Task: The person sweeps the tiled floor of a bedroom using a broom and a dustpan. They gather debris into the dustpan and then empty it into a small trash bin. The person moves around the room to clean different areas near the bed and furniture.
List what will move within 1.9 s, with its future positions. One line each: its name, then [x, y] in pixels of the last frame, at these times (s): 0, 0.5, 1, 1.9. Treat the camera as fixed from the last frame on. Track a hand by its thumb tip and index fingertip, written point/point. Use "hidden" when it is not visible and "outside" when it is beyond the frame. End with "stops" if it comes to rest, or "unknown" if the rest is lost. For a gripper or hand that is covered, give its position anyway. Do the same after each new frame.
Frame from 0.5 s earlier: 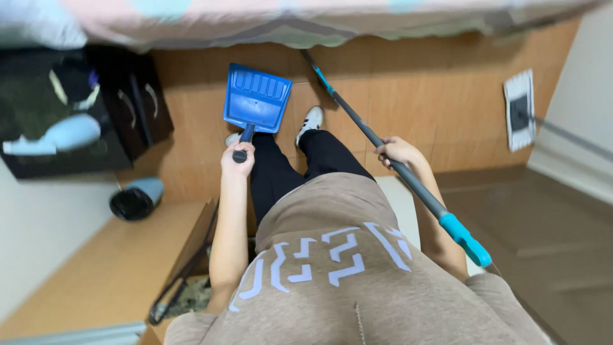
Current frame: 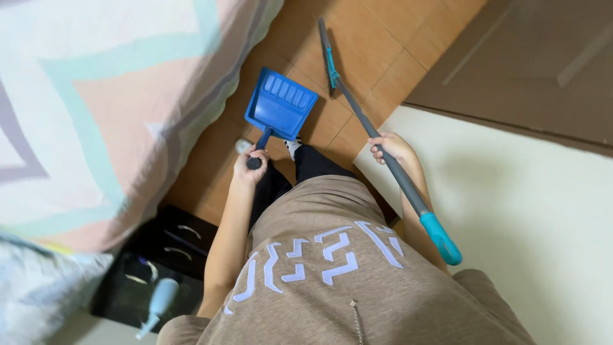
blue dustpan: [280, 106] [314, 26] outside outside
gray and teal broom: [374, 137] [391, 123] [409, 105] [515, 33]
left hand: [254, 145]/[259, 150] [298, 58]/[294, 56] outside outside
right hand: [369, 140]/[374, 140] [391, 128]/[390, 131] [408, 115]/[407, 124] [512, 36]/[511, 41]

